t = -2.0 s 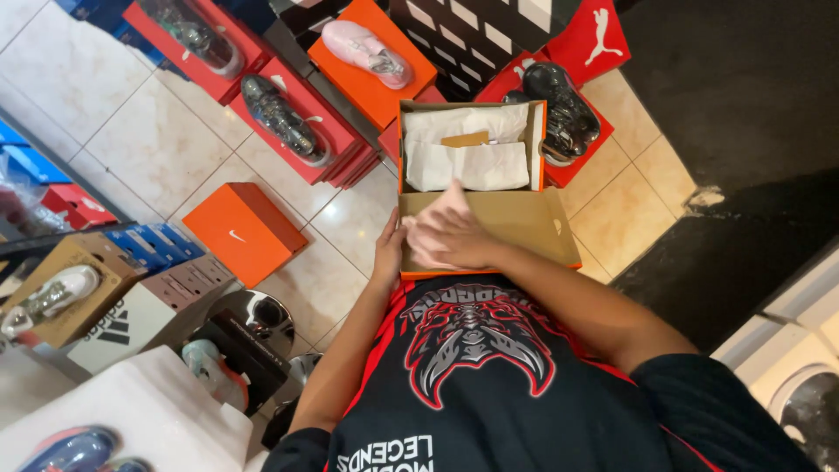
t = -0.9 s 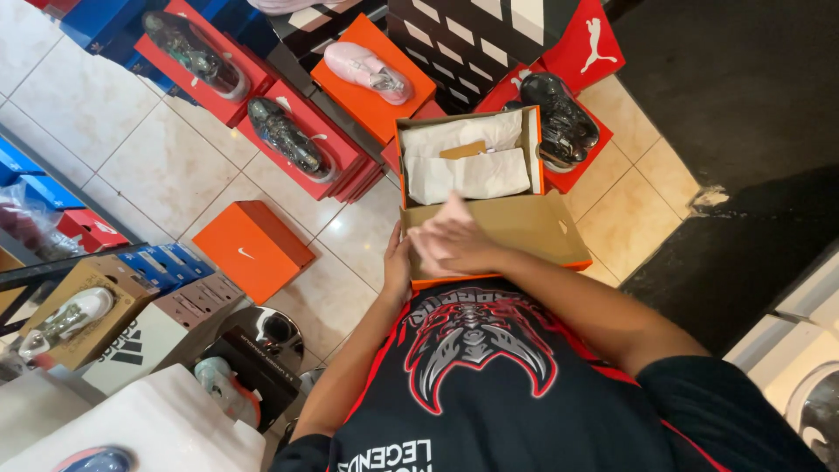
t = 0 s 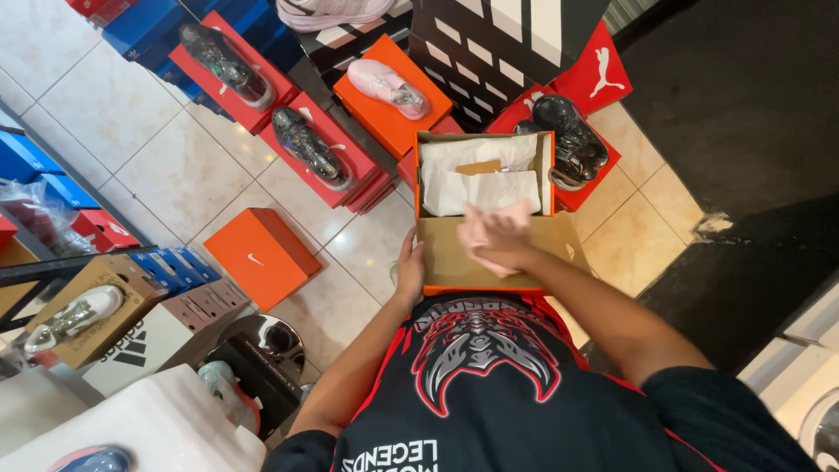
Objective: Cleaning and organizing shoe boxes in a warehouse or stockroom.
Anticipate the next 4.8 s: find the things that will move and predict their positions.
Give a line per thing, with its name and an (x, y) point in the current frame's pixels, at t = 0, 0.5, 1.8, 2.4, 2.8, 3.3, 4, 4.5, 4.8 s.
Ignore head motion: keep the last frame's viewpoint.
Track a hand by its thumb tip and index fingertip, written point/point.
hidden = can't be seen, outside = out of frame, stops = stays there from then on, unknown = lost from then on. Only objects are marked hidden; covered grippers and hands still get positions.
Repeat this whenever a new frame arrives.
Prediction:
orange Nike shoe box: (490, 214) (491, 212) (452, 203) (365, 332) (360, 435) (413, 438) (406, 459) (409, 454) (415, 452)
pink cleaning cloth: (493, 236) (472, 238) (530, 183) (389, 264) (367, 368) (388, 341) (404, 396) (409, 404) (402, 411)
left hand: (423, 245)/(416, 227) (422, 242)/(415, 222) (419, 215)/(395, 233) (320, 368)/(296, 356) (323, 466)/(295, 455) outside (442, 469)/(437, 455) (439, 463)/(454, 452) (454, 468)/(464, 468)
right hand: (466, 256)/(472, 221) (467, 257)/(467, 234) (533, 174)/(522, 165) (374, 269)/(360, 249) (333, 387)/(335, 362) (381, 353)/(374, 339) (406, 407)/(397, 403) (408, 408)/(402, 405) (399, 420)/(393, 414)

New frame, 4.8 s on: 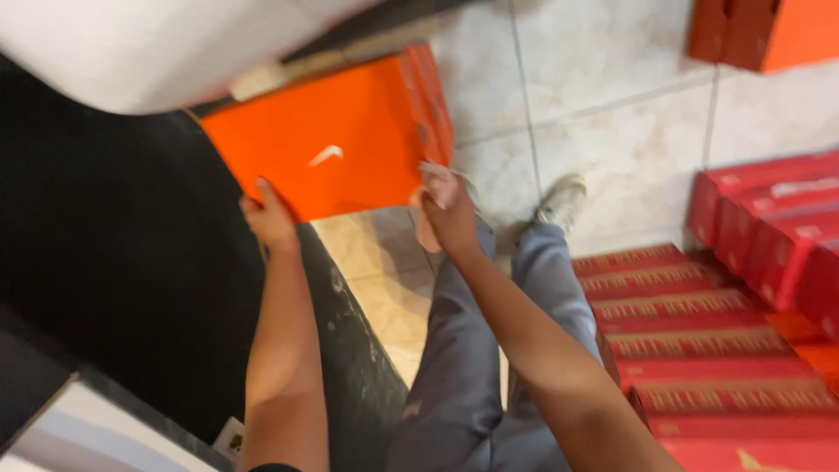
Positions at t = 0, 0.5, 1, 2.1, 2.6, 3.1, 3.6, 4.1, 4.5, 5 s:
orange Nike shoe box: (319, 144) (317, 130) (335, 119) (335, 119) (335, 119) (335, 119) hidden hidden hidden hidden
orange Nike shoe box: (794, 31) (794, 31) (794, 31) outside outside outside outside outside outside outside
pink cleaning cloth: (433, 199) (432, 179) (554, 193) outside outside outside outside outside outside outside
left hand: (259, 174)/(252, 181) (262, 170)/(259, 182) (317, 170)/(276, 158) outside outside outside outside outside outside outside/(838, 443)
right hand: (418, 184)/(428, 168) (416, 173)/(433, 162) (563, 175)/(560, 170) outside outside outside outside outside outside outside

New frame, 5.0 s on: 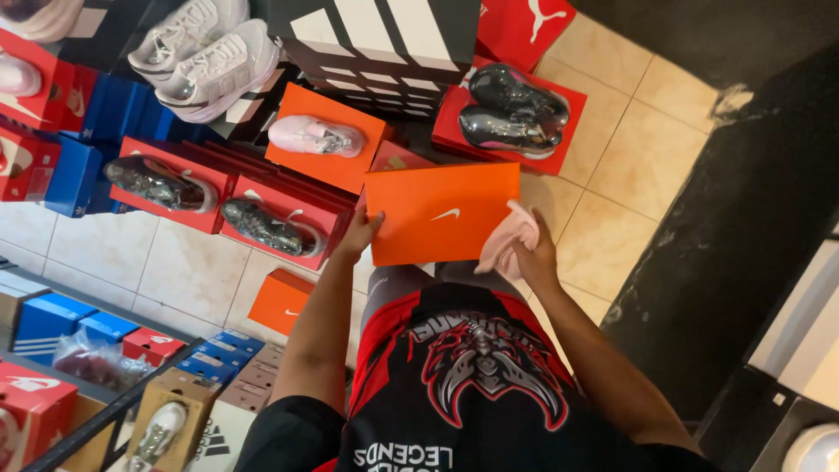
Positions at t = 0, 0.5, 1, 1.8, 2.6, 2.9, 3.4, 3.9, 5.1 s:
pink cleaning cloth: (507, 241) (430, 211) (450, 188) (476, 187) (470, 170) (401, 170) (399, 165) (484, 167) (464, 165)
left hand: (387, 210)/(378, 202) (376, 228)/(375, 210) (372, 211)/(371, 194) (388, 188)/(365, 182) (394, 185)/(369, 184) (392, 189)/(367, 182) (388, 187)/(367, 181) stops
right hand: (509, 241)/(521, 218) (412, 234)/(427, 200) (425, 201)/(445, 173) (455, 219)/(455, 178) (441, 176)/(445, 164) (375, 176)/(376, 169) (381, 169)/(378, 164) (461, 160)/(464, 165) (436, 157)/(441, 162)

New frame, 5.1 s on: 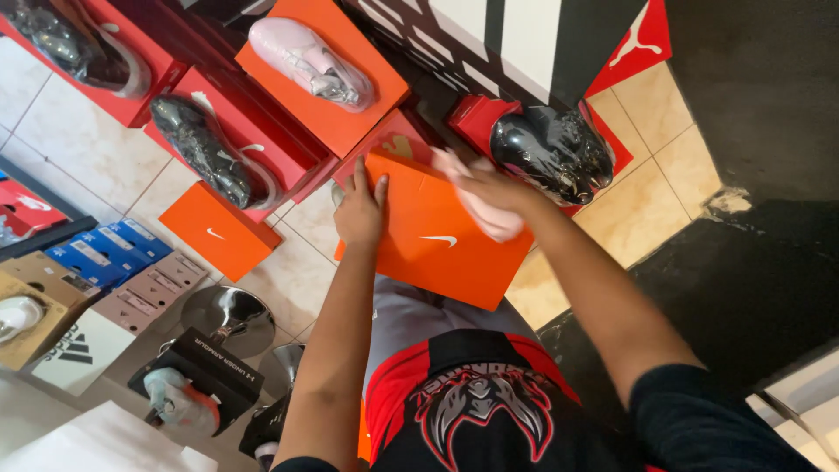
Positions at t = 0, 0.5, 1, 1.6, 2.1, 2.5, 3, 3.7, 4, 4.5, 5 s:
pink cleaning cloth: (482, 199) (423, 183) (469, 201) (525, 222) (433, 245) (438, 201) (452, 205) (429, 245) (509, 231) (507, 237) (525, 257)
left hand: (385, 176)/(360, 157) (387, 177)/(363, 157) (386, 177)/(363, 157) (387, 176)/(366, 157) (377, 167)/(378, 156) (374, 170)/(374, 150) (375, 169)/(375, 155) (374, 169)/(374, 159) (375, 168)/(372, 170) (373, 166)/(372, 155) (378, 165)/(378, 152)
right hand: (456, 179)/(456, 179) (393, 151)/(400, 157) (445, 172)/(444, 173) (509, 195)/(520, 205) (407, 258)/(409, 228) (388, 196)/(407, 164) (403, 201)/(430, 168) (382, 244)/(398, 214) (473, 212)/(509, 193) (467, 222)/(499, 200) (491, 235)/(522, 218)

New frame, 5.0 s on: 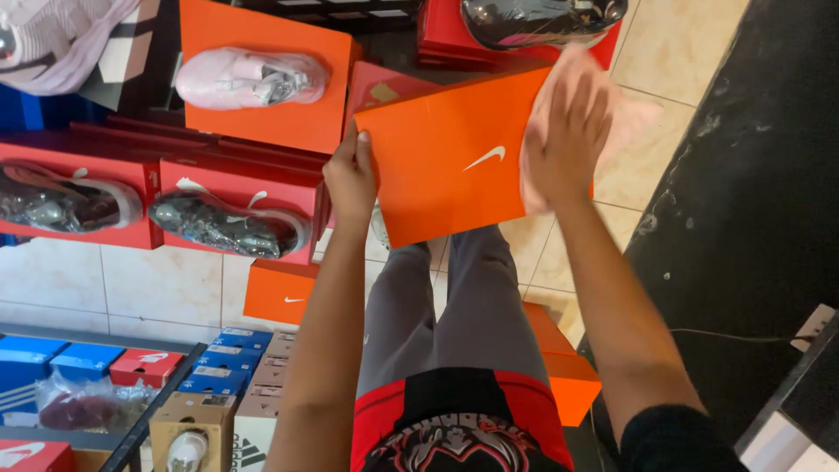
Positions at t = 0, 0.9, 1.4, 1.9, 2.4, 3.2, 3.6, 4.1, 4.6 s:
pink cleaning cloth: (583, 125) (480, 113) (546, 112) (563, 149) (574, 176) (571, 103) (568, 194) (569, 219) (571, 143)
left hand: (363, 134)/(355, 123) (361, 140)/(353, 129) (360, 152)/(343, 111) (396, 117)/(352, 106) (392, 119)/(352, 108) stops
right hand: (528, 129)/(552, 83) (431, 135)/(438, 88) (500, 135)/(514, 82) (542, 134)/(558, 101) (558, 152)/(555, 135) (562, 85)/(559, 81) (557, 160)/(558, 150) (551, 179)/(551, 164) (560, 117)/(559, 109)

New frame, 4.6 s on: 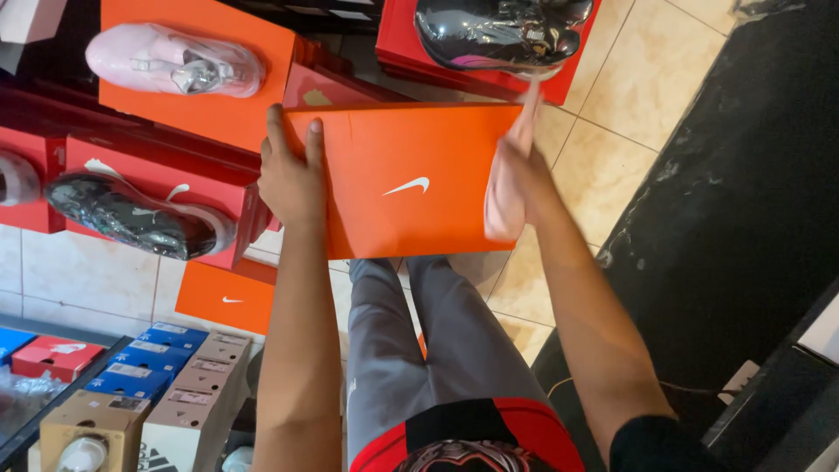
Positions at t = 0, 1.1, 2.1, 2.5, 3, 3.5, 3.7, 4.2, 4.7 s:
orange Nike shoe box: (404, 181) (381, 173) (383, 166) (378, 172) (384, 168) (363, 177) stops
pink cleaning cloth: (511, 170) (299, 146) (286, 147) (281, 82) (294, 241) (363, 247) (235, 185) (356, 253) (388, 278)
left hand: (318, 120)/(272, 108) (339, 180)/(317, 142) (288, 184)/(279, 150) (274, 123)/(272, 88) (286, 243)/(314, 232) (383, 257)/(365, 244) (292, 211)/(276, 205) (377, 251)/(359, 234) (393, 270)/(386, 250)
right hand: (500, 142)/(504, 134) (371, 129)/(375, 92) (358, 149)/(393, 82) (345, 149)/(385, 89) (354, 150)/(393, 89) (360, 164)/(380, 96) stops

